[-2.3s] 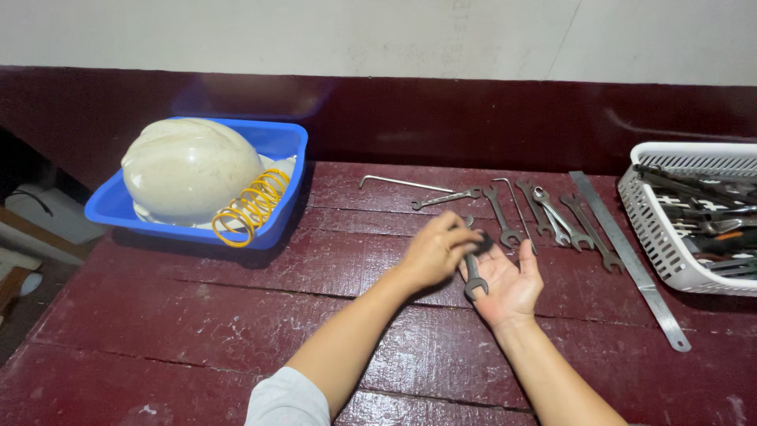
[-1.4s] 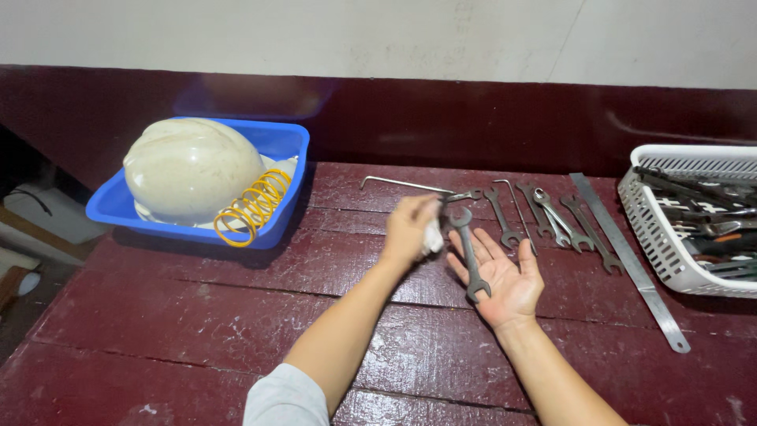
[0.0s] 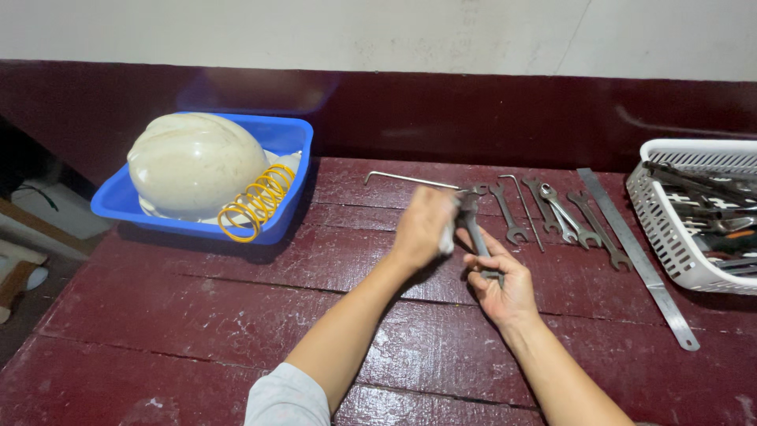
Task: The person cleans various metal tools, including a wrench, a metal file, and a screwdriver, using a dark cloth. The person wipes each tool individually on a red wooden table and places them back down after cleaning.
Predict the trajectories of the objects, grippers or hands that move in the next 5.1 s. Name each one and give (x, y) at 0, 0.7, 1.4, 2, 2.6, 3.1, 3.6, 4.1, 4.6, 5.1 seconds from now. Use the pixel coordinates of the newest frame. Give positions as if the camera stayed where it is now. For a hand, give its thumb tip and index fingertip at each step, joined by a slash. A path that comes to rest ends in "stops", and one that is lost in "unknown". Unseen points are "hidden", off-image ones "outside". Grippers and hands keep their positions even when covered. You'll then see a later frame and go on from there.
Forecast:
dark open-ended wrench: (480, 244) (480, 242) (467, 246) (472, 243) (462, 246) (462, 241) (466, 253) (471, 260) (470, 257) (466, 250)
black and white cloth: (452, 222) (451, 210) (487, 228) (486, 231) (477, 223) (483, 245) (484, 235) (479, 238) (492, 254) (501, 268)
left hand: (448, 205)/(452, 195) (444, 205)/(446, 190) (476, 231)/(480, 221) (476, 235)/(480, 228) (469, 227)/(470, 221) (472, 251)/(478, 239) (472, 242)/(480, 230) (472, 244)/(475, 236) (481, 259)/(485, 251) (490, 268)/(496, 260)
right hand: (488, 262)/(477, 232) (484, 258)/(474, 226) (474, 260)/(479, 219) (511, 232)/(477, 217) (503, 234)/(463, 219) (507, 235)/(468, 221) (507, 229)/(467, 227) (512, 236)/(470, 232) stops

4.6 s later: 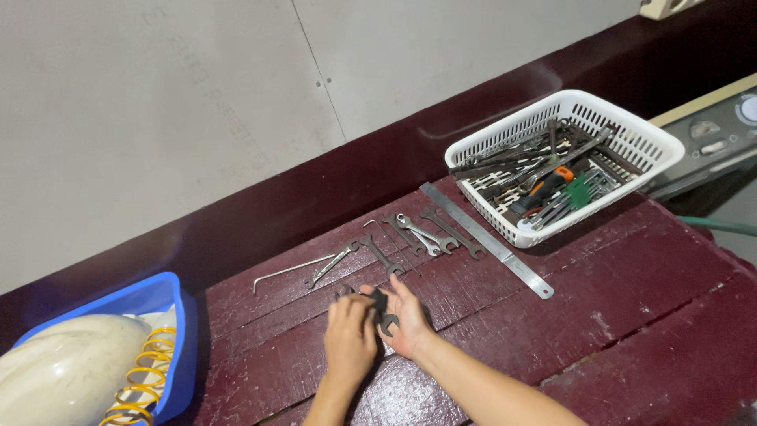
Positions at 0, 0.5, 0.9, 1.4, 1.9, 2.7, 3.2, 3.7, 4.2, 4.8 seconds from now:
dark open-ended wrench: (369, 310) (364, 306) (383, 311) (379, 316) (384, 314) (377, 308) (378, 311) (359, 307) (353, 299) (356, 308)
black and white cloth: (376, 303) (387, 312) (369, 295) (362, 303) (376, 305) (384, 307) (376, 300) (347, 310) (329, 306) (333, 303)
left hand: (370, 313)/(369, 304) (379, 317)/(380, 308) (363, 301)/(361, 291) (363, 311)/(360, 303) (373, 315)/(371, 305) (376, 316)/(377, 307) (369, 311)/(371, 300) (340, 295)/(345, 288) (302, 296)/(330, 290) (330, 293)/(336, 286)
right hand: (395, 275)/(363, 287) (394, 276)/(361, 288) (403, 269)/(370, 284) (401, 273)/(366, 290) (403, 273)/(367, 288) (402, 270)/(366, 285) (393, 283)/(367, 288) (371, 305)/(363, 297) (361, 315)/(352, 302) (370, 322)/(354, 311)

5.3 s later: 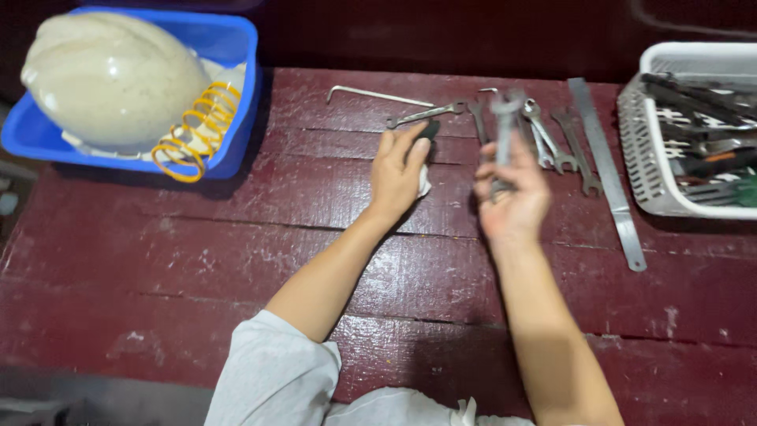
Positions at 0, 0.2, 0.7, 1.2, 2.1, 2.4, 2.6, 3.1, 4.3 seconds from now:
dark open-ended wrench: (504, 140) (694, 105) (723, 102) hidden hidden hidden hidden hidden hidden
black and white cloth: (425, 151) (433, 146) (426, 144) (446, 158) (434, 150) (413, 134) (400, 174) (415, 182) (379, 147)
long steel ruler: (606, 170) (606, 170) (606, 170) (606, 170) (606, 168) (469, 209) (430, 214) (423, 211) (438, 214)
left hand: (428, 142)/(427, 122) (430, 144)/(428, 126) (427, 142)/(425, 125) (446, 168)/(445, 148) (431, 157)/(430, 139) (415, 137)/(412, 116) (404, 185)/(406, 167) (402, 197)/(406, 189) (381, 159)/(376, 156)
right hand: (503, 169)/(509, 132) (712, 115)/(703, 83) (570, 149)/(633, 111) (491, 175)/(483, 153) (601, 172)/(613, 148) (474, 203)/(477, 184) (441, 208)/(444, 189) (443, 236)/(446, 218) (477, 242)/(469, 198)

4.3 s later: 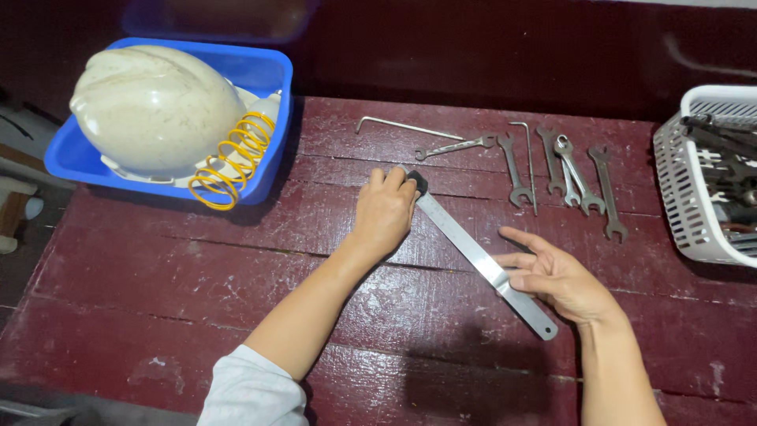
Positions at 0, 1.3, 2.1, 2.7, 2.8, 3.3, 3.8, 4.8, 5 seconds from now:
black and white cloth: (415, 183) (457, 225) (445, 212) (462, 214) (434, 179) (419, 197) (386, 208) (482, 265) (402, 207)
long steel ruler: (475, 253) (468, 252) (468, 249) (474, 241) (483, 214) (440, 239) (447, 240) (449, 253) (447, 255)
left hand: (417, 195)/(411, 192) (438, 251)/(456, 233) (430, 235)/(443, 220) (447, 231)/(460, 212) (424, 201)/(428, 181) (418, 215)/(419, 205) (381, 222)/(385, 212) (469, 283)/(473, 276) (391, 221)/(398, 215)
right hand: (514, 282)/(503, 234) (503, 280)/(498, 231) (508, 273)/(501, 230) (500, 275)/(503, 224) (518, 266)/(528, 220) (488, 285)/(504, 256) (513, 290)/(525, 273) (520, 306)/(490, 269) (518, 305)/(490, 273)

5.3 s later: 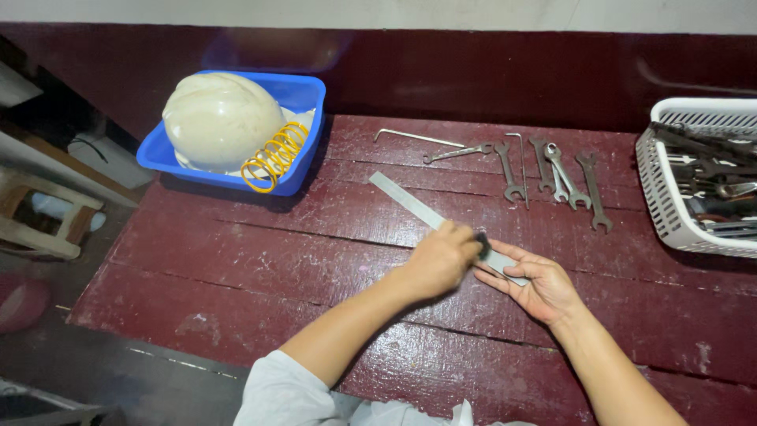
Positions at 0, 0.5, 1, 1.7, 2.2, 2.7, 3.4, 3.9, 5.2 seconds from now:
black and white cloth: (480, 245) (500, 259) (447, 211) (447, 218) (471, 238) (387, 173) (444, 218) (450, 197) (426, 191)
long steel ruler: (446, 228) (450, 229) (455, 228) (453, 227) (450, 224) (459, 217) (456, 225) stops
left hand: (453, 252)/(467, 245) (479, 273)/(496, 256) (434, 225)/(448, 213) (430, 235)/(446, 226) (445, 245)/(457, 238) (382, 178)/(384, 165) (435, 232)/(440, 224) (443, 216)/(445, 211) (419, 206)/(426, 191)
right hand: (508, 268)/(485, 245) (544, 234)/(492, 243) (509, 275)/(489, 245) (511, 276)/(487, 244) (512, 276)/(487, 246) (512, 280)/(481, 239) (493, 279)/(478, 262) (490, 279)/(476, 261) (486, 274)/(496, 251)

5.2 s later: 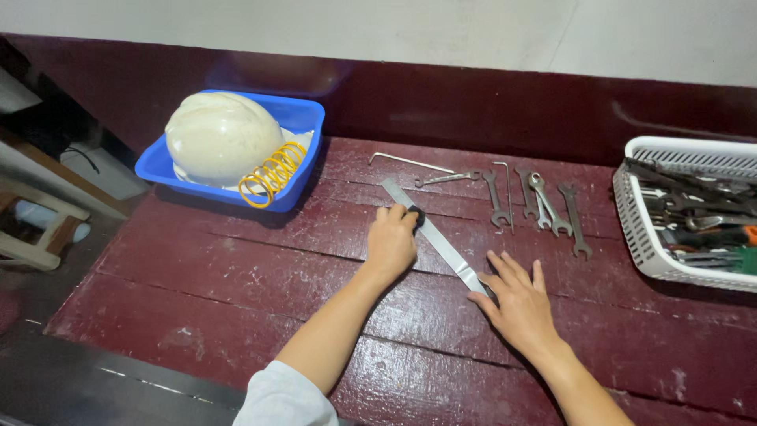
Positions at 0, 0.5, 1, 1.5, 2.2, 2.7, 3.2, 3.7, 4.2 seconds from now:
black and white cloth: (415, 217) (419, 218) (443, 234) (431, 221) (412, 231) (416, 209) (451, 232) (448, 229) (440, 226)
long steel ruler: (444, 247) (448, 246) (454, 244) (467, 234) (455, 249) (453, 265) stops
left hand: (408, 231)/(415, 216) (421, 233)/(430, 214) (439, 241)/(441, 228) (431, 236)/(430, 212) (411, 208)/(408, 217) (404, 220)/(410, 211) (429, 242)/(443, 232) (428, 236)/(436, 227) (429, 238)/(436, 233)
right hand: (472, 298)/(482, 276) (493, 289)/(495, 283) (551, 270)/(514, 239) (568, 288)/(533, 233) (476, 283)/(470, 266) (497, 300)/(469, 275) (507, 294)/(479, 246) stops

